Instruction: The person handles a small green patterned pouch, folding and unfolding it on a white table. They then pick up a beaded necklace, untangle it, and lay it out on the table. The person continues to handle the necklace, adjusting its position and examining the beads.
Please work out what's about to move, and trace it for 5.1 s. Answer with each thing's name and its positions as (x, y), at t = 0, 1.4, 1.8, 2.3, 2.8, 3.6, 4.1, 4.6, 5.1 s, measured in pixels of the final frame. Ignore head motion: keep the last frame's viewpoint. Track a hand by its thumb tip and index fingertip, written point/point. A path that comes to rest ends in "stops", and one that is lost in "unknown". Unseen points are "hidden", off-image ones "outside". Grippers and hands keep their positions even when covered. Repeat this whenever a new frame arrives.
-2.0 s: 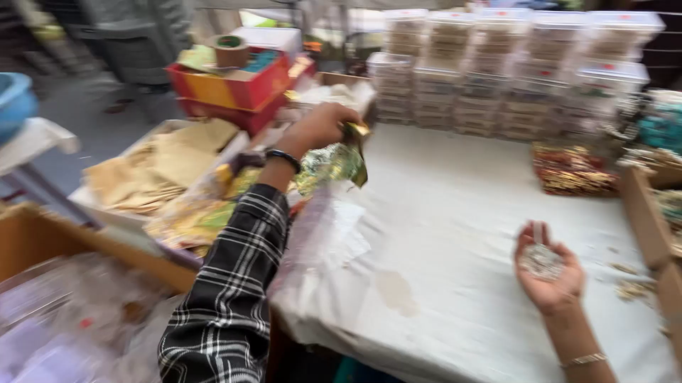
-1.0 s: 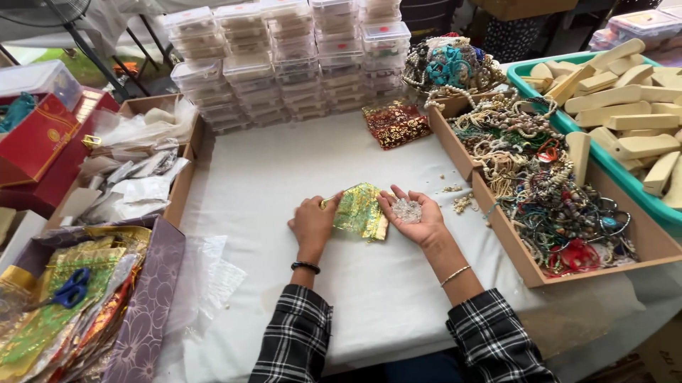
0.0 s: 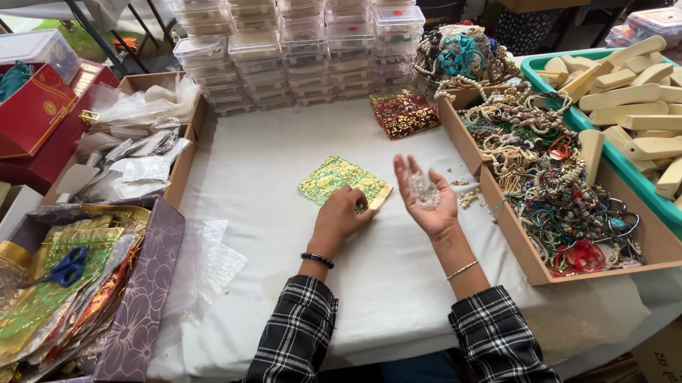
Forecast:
green and gold patterned pouch: (341, 184) (336, 198) (354, 207) (357, 208) (356, 206) (354, 208) (364, 212) (362, 209) (363, 206)
bunch of clear beads: (423, 190) (422, 200) (430, 179) (410, 190) (397, 202) (388, 213) (388, 212) hidden hidden
left hand: (371, 209)/(361, 205) (370, 210)/(375, 200) (390, 218)/(394, 203) (391, 218)/(393, 203) (383, 214)/(385, 198) (377, 209)/(381, 191) (374, 205)/(383, 194) (400, 242)/(390, 226) (389, 235)/(386, 226)
right hand: (428, 171)/(406, 157) (427, 177)/(408, 167) (445, 157)/(433, 143) (416, 165)/(416, 148) (401, 174)/(395, 157) (388, 193)/(380, 168) (397, 205)/(388, 182) (405, 200)/(393, 194) (417, 198)/(395, 194)

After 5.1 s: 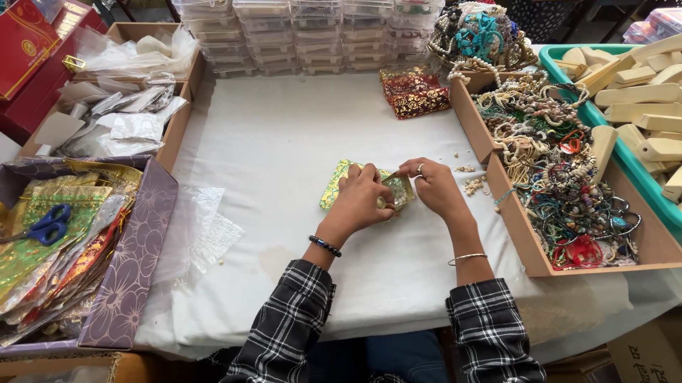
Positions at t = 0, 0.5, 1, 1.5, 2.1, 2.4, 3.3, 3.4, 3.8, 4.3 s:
green and gold patterned pouch: (365, 187) (375, 180) (393, 170) (394, 169) (407, 163) (412, 161) (398, 173) (396, 171) stops
left hand: (391, 219)/(388, 209) (390, 202)/(388, 193) (381, 159)/(376, 154) (373, 155)/(362, 131) (408, 204)/(406, 188) (412, 201)/(413, 188) (376, 171)/(394, 172) (375, 170)/(394, 172) (372, 167)/(391, 169) (369, 167)/(392, 168)
right hand: (422, 184)/(400, 177) (419, 171)/(417, 164) (430, 151)/(438, 136) (420, 163)/(418, 160) (433, 152)/(435, 150) (445, 145)/(439, 142) (417, 178)/(420, 154) (416, 178)/(420, 153) (416, 180)/(419, 153) (416, 174)/(420, 152)

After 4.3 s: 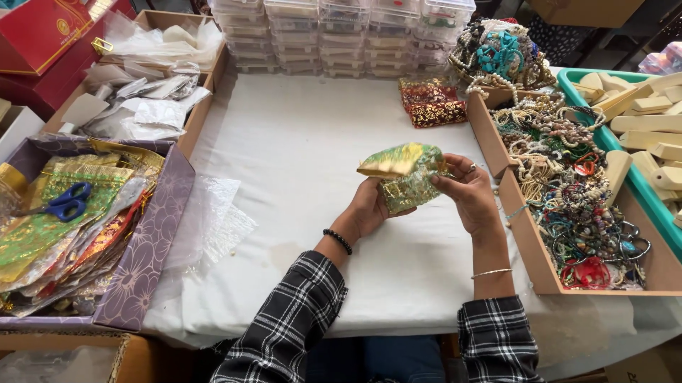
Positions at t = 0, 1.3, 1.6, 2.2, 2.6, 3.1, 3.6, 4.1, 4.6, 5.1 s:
green and gold patterned pouch: (406, 178) (409, 211) (406, 212) (403, 218) (399, 224) (396, 224) (394, 225) (397, 229) stops
left hand: (384, 169)/(406, 172) (398, 181)/(412, 192) (389, 182)/(391, 187) (387, 192)/(379, 149) (372, 188)/(391, 185) (385, 199)/(381, 182) (383, 203)/(381, 181) (378, 204)/(382, 202) (378, 209)/(384, 206) (381, 220)/(383, 215)
right hand: (431, 179)/(437, 158) (420, 185)/(421, 167) (419, 182)/(422, 177) (425, 202)/(420, 184) (417, 205)/(413, 196) (417, 218)/(418, 196) (415, 219)/(425, 207) (417, 225)/(418, 210) (426, 224)/(417, 213) (411, 219)/(421, 214)

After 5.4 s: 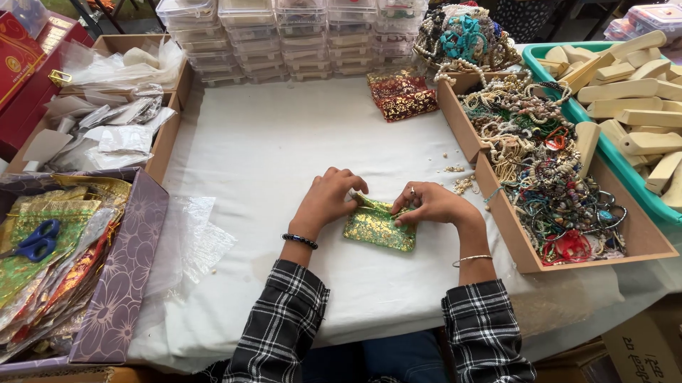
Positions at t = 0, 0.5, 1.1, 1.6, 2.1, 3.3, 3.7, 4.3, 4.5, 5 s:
green and gold patterned pouch: (380, 224) (380, 222) (381, 227) (381, 229) (390, 234) (384, 186) (379, 196) (364, 195) (365, 193) (375, 190)
left hand: (355, 203)/(362, 195) (347, 179)/(350, 175) (354, 206)/(362, 200) (345, 231)/(357, 219) (375, 249)/(376, 229) (374, 180)/(385, 182) (362, 182)/(373, 186) (346, 176)/(383, 181) (348, 172)/(383, 182) (356, 162)/(388, 174)
right hand: (396, 224)/(399, 212) (399, 219)/(395, 208) (411, 224)/(399, 213) (407, 237)/(396, 222) (404, 249)/(399, 231) (443, 152)/(384, 181) (415, 160)/(376, 176) (411, 164)/(373, 178) stops

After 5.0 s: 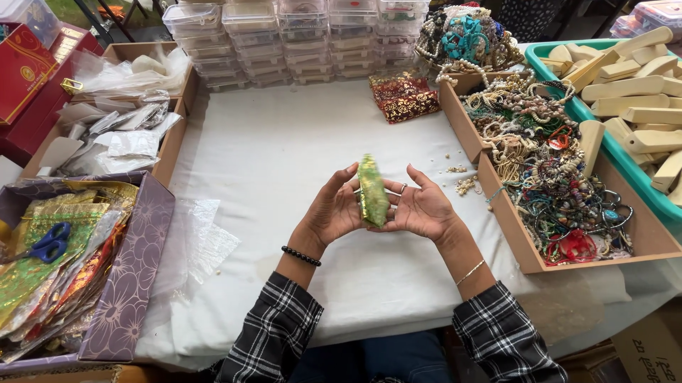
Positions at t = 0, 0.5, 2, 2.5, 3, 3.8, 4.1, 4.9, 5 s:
green and gold patterned pouch: (372, 193) (369, 191) (376, 183) (381, 196) (375, 185) (379, 195) (378, 157) (366, 184) (366, 183)
left hand: (351, 165)/(385, 177) (350, 178)/(370, 181) (338, 164)/(344, 156) (355, 178)/(356, 153) (350, 172)/(352, 151) (351, 174)/(355, 156) (353, 172)/(354, 153) (348, 209)/(350, 196) (345, 207)/(348, 200)
right hand: (409, 165)/(368, 180) (414, 161)/(374, 175) (388, 185)/(392, 183) (407, 177)/(406, 170) (410, 174)/(419, 166) (439, 166)/(414, 166) (408, 167)/(400, 159) (389, 208)/(389, 194) (390, 206)/(389, 195)

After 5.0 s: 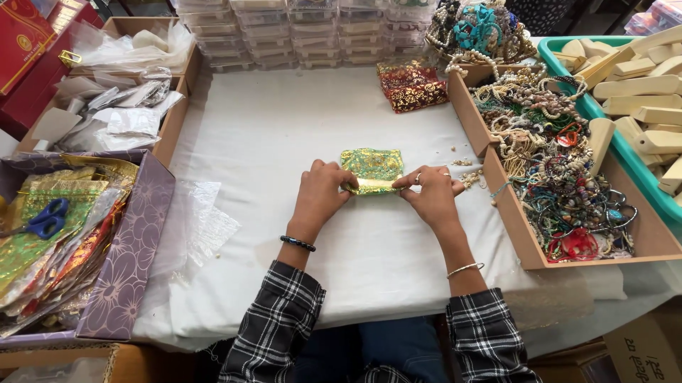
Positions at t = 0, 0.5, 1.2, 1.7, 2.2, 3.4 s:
green and gold patterned pouch: (372, 172) (381, 194) (399, 197) (405, 136) (433, 132) (427, 116)
left hand: (350, 195)/(354, 188) (357, 188)/(355, 185) (386, 211)/(385, 197) (409, 128)/(417, 131) (433, 124)/(431, 114) (490, 23)/(482, 26)
right hand: (396, 196)/(395, 185) (406, 182)/(405, 186) (406, 178)/(404, 176) (373, 225)/(369, 229) (376, 227)/(373, 231) (365, 244)/(375, 241)

